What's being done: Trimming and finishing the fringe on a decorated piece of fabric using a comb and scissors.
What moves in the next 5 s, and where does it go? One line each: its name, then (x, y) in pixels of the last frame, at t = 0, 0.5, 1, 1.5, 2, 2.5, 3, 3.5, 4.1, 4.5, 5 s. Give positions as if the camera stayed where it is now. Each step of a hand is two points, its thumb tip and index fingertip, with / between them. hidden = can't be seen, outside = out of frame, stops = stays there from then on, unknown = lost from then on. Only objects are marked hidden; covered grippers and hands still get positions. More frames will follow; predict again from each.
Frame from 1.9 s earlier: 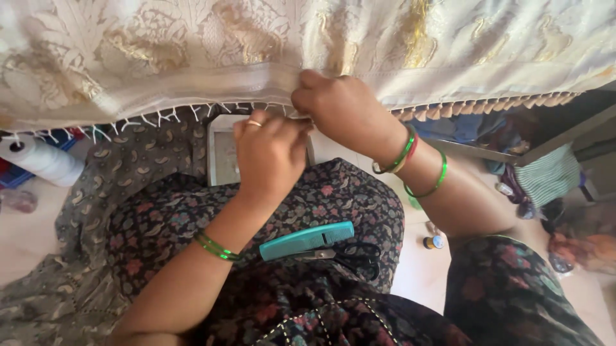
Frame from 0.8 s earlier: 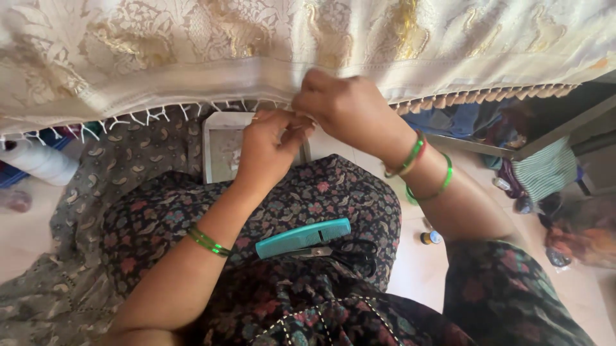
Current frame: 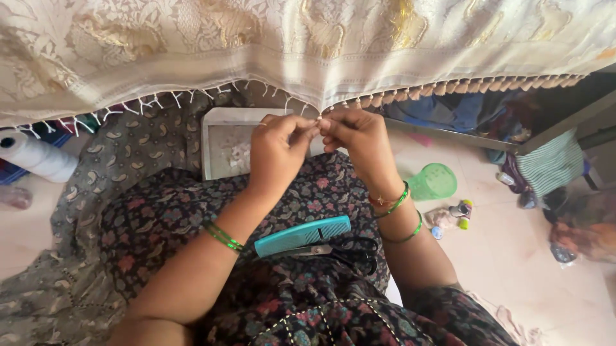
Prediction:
left hand: (316, 129)/(308, 127) (307, 114)/(305, 124) (311, 121)/(304, 121) (324, 135)/(321, 129) (320, 135)/(317, 129) (311, 127)/(312, 118) (312, 145)/(315, 142) (323, 134)/(324, 121) (315, 120)/(309, 120) (310, 115)/(305, 117) (328, 130)/(325, 123)
right hand: (324, 122)/(322, 122) (325, 121)/(323, 122) (322, 122)/(321, 120) (330, 126)/(333, 122) (340, 123)/(331, 113) (326, 125)/(317, 114) (340, 109)/(340, 108) (329, 131)/(327, 126) (339, 124)/(333, 118) (342, 127)/(329, 121) (340, 127)/(337, 122)

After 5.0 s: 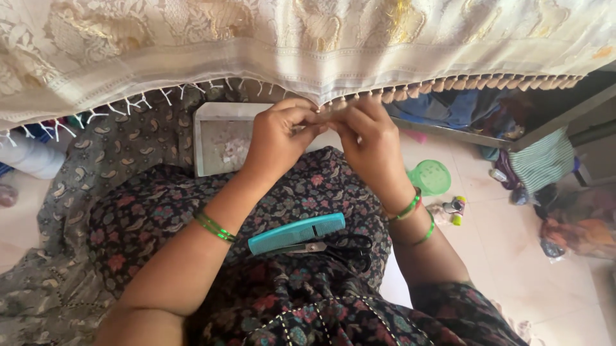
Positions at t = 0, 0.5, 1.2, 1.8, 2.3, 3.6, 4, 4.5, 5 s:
black-handled scissors: (330, 249) (330, 249) (330, 249) (330, 249) (330, 249) (378, 240) (366, 170) (381, 167) (386, 134)
left hand: (322, 124)/(320, 118) (304, 116)/(303, 113) (324, 116)/(317, 112) (321, 122)/(317, 118) (302, 102)/(298, 105) (308, 90)/(304, 91) (299, 106)/(294, 108) (307, 84)/(303, 79) (309, 95)/(316, 99)
right hand: (335, 121)/(332, 117) (321, 119)/(310, 106) (335, 115)/(332, 107) (337, 117)/(336, 114) (329, 119)/(336, 119) (395, 261)/(382, 248) (383, 204)/(384, 205) (391, 198)/(393, 194) (398, 176)/(414, 151)

